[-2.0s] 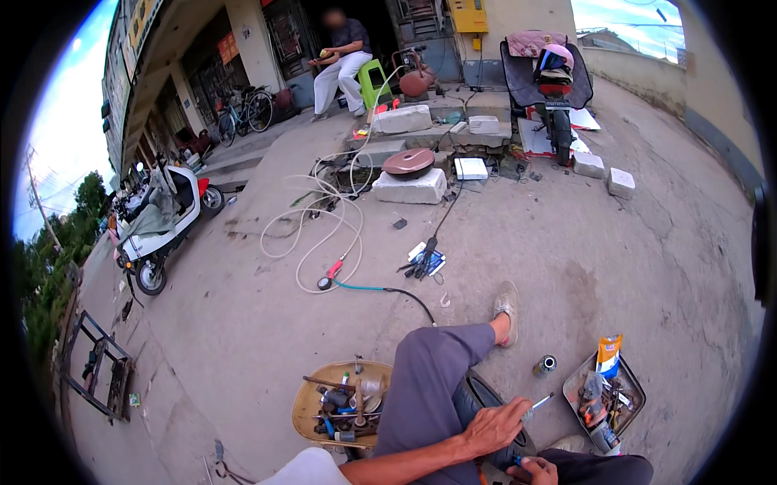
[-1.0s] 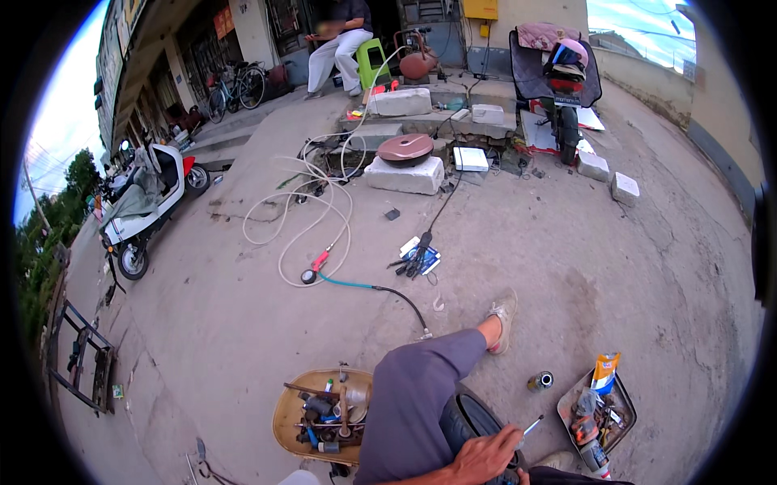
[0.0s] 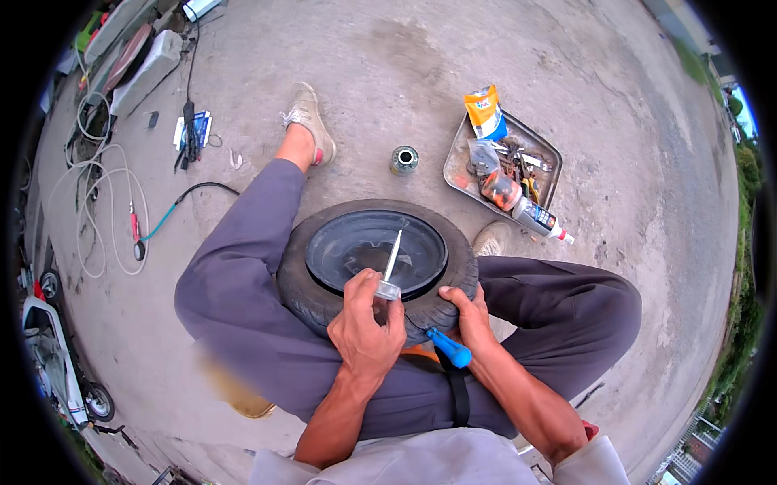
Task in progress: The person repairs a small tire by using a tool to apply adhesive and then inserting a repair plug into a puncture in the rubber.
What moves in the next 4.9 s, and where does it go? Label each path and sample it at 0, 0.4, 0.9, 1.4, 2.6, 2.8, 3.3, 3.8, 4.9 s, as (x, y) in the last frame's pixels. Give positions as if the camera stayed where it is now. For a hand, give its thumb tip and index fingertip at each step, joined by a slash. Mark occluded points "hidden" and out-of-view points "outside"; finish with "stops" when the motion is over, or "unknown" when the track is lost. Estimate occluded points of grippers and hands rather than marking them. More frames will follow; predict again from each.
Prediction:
metal glue cap with brush: (390, 279) (395, 257) (396, 250) (381, 258) (376, 264) (376, 265) (373, 266) (379, 266) (395, 266)
blue-handled tire repair tool: (450, 348) (450, 348) (450, 313) (455, 324) (465, 355) (466, 355) (478, 358) (444, 331) (477, 319)
left hand: (390, 295)/(370, 274) (400, 274)/(381, 250) (400, 268)/(381, 243) (388, 274)/(365, 253) (390, 280)/(359, 260) (390, 280)/(357, 260) (387, 278)/(355, 261) (391, 281)/(360, 261) (403, 281)/(379, 261)
right hand: (443, 290)/(457, 273) (450, 271)/(445, 273) (454, 330)/(469, 321) (450, 329)/(452, 317) (464, 360)/(465, 342) (460, 363)/(466, 341) (475, 363)/(477, 345) (449, 345)/(466, 340) (471, 326)/(486, 318)

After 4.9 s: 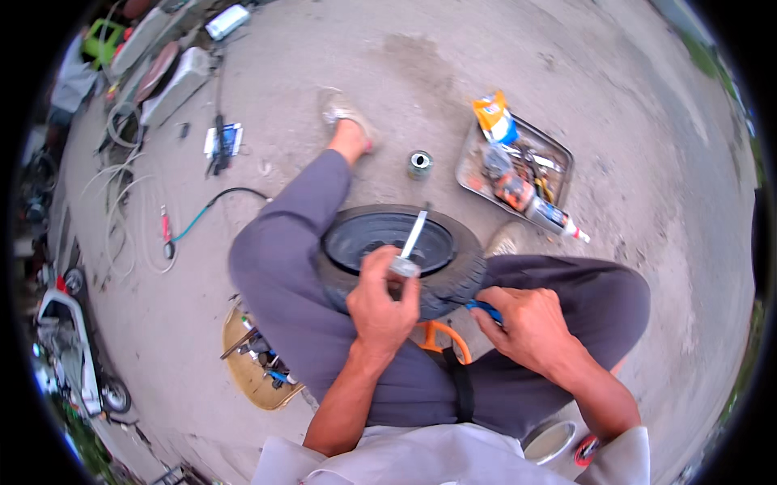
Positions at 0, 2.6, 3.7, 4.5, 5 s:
metal glue cap with brush: (407, 256) hidden (383, 205) (375, 227) (377, 230)
blue-handled tire repair tool: (484, 309) hidden (472, 287) (455, 316) (450, 322)
left hand: (415, 272)/(392, 250) (449, 238)/(429, 221) (388, 219)/(368, 201) (382, 242)/(359, 222) (384, 246)/(362, 226)

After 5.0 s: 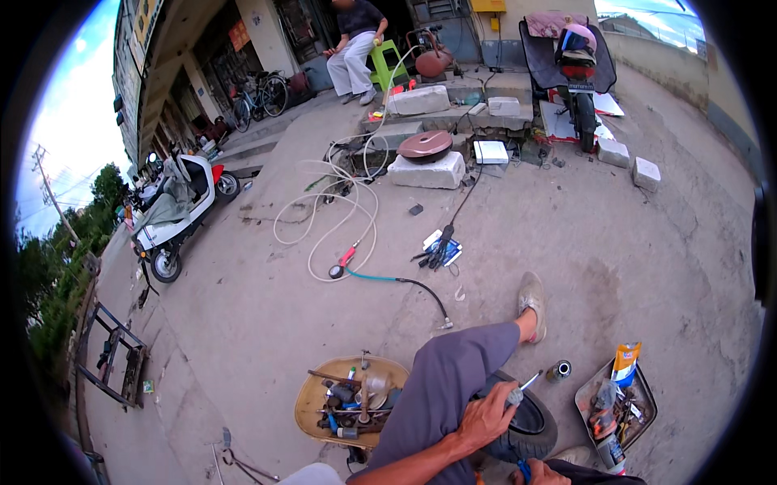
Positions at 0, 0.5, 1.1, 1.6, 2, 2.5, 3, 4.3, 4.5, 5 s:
left hand: (514, 404)/(514, 383) (516, 411)/(517, 390) (515, 409)/(515, 388) (510, 410)/(510, 388) (509, 410)/(509, 388) (506, 409)/(505, 386) (507, 407)/(502, 384) (505, 408)/(498, 383) stops
right hand: (518, 478)/(531, 467) (514, 472)/(524, 466) (527, 472)/(553, 446) (574, 419)/(597, 385) (596, 389)/(607, 379) (582, 394)/(636, 337) (569, 394)/(636, 317) (555, 397)/(633, 327) (554, 404)/(623, 334) (556, 422)/(570, 376)

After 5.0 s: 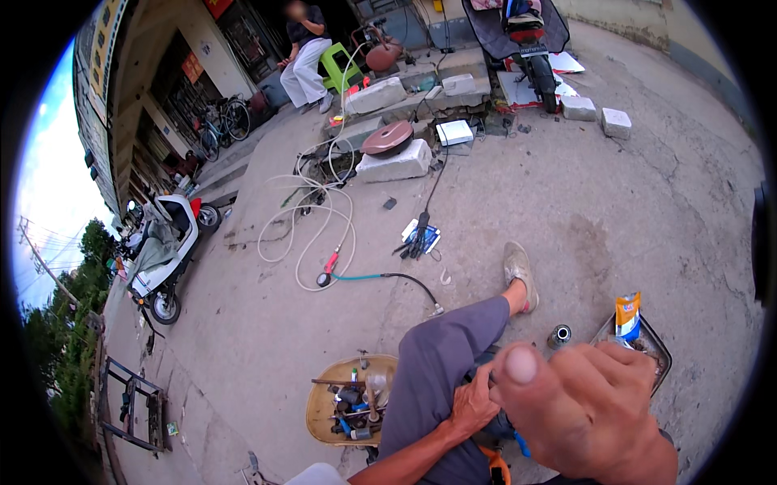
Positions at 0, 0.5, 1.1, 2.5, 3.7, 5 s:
metal glue cap with brush: hidden hidden hidden (520, 376) (504, 363) (556, 319)
blue-handled tire repair tool: (522, 445) hidden hidden (533, 439) (521, 447) (613, 363)
left hand: (505, 389)/(494, 361) (500, 390)/(488, 359) (505, 390)/(501, 358) (523, 387)/(512, 364) (508, 379)/(492, 355) (549, 329)/(555, 307)
right hand: (526, 400)/(496, 354) (492, 397)/(459, 317) (476, 390)/(444, 316) (527, 453)/(544, 447) (519, 450)/(533, 459) (618, 373)/(626, 381)

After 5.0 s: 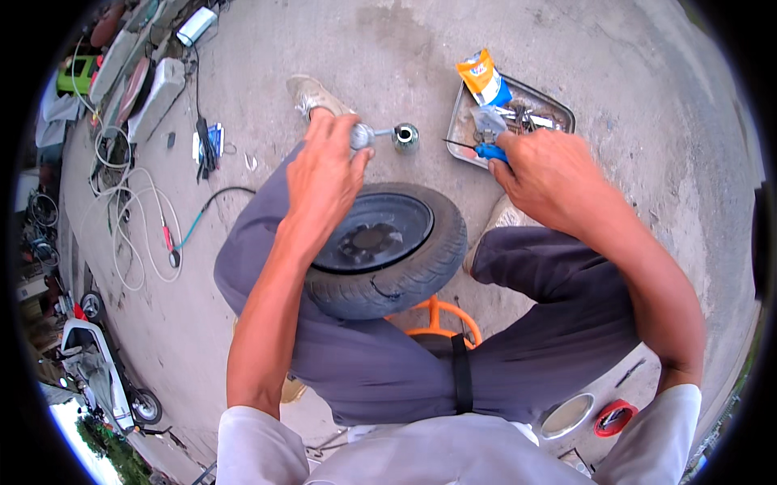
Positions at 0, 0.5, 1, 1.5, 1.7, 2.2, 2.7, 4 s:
metal glue cap with brush: (365, 136) (394, 138) (408, 142) (409, 143) (408, 141) (386, 142) (367, 175) (338, 190)
blue-handled tire repair tool: (488, 152) (525, 144) (527, 140) (529, 136) (524, 136) (484, 145) (456, 155) (467, 162)
left hand: (365, 154)/(354, 124) (390, 149)/(388, 132) (400, 161)/(404, 150) (396, 152)/(402, 144) (396, 149)/(398, 139) (382, 152)/(378, 136) (362, 196)/(355, 161) (349, 204)/(330, 185)
right hand: (502, 166)/(523, 170) (534, 153)/(552, 159) (536, 150)/(555, 158) (537, 147)/(557, 156) (532, 147)/(551, 157) (496, 156)/(503, 157) (466, 169)/(469, 168) (472, 179)/(470, 190)

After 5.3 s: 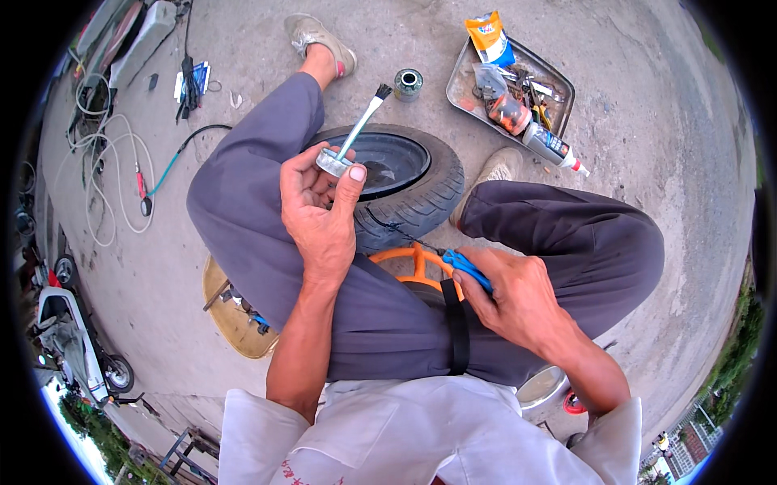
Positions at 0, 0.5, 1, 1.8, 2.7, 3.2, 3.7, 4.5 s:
metal glue cap with brush: (341, 154) (355, 156) (352, 155) (353, 160) (351, 159) (351, 159) (348, 162) (355, 162)
blue-handled tire repair tool: (464, 267) (423, 248) (409, 238) (419, 250) (461, 265) (466, 262) (419, 248) (403, 237)
left hand: (354, 166)/(325, 146) (371, 169)/(338, 148) stops
right hand: (464, 279)/(466, 260) (455, 270)/(455, 259) (435, 265)/(446, 259) (444, 265)/(447, 261) (466, 275)/(469, 257) (465, 273)/(474, 259) (448, 271)/(451, 262) (431, 260)/(433, 256)

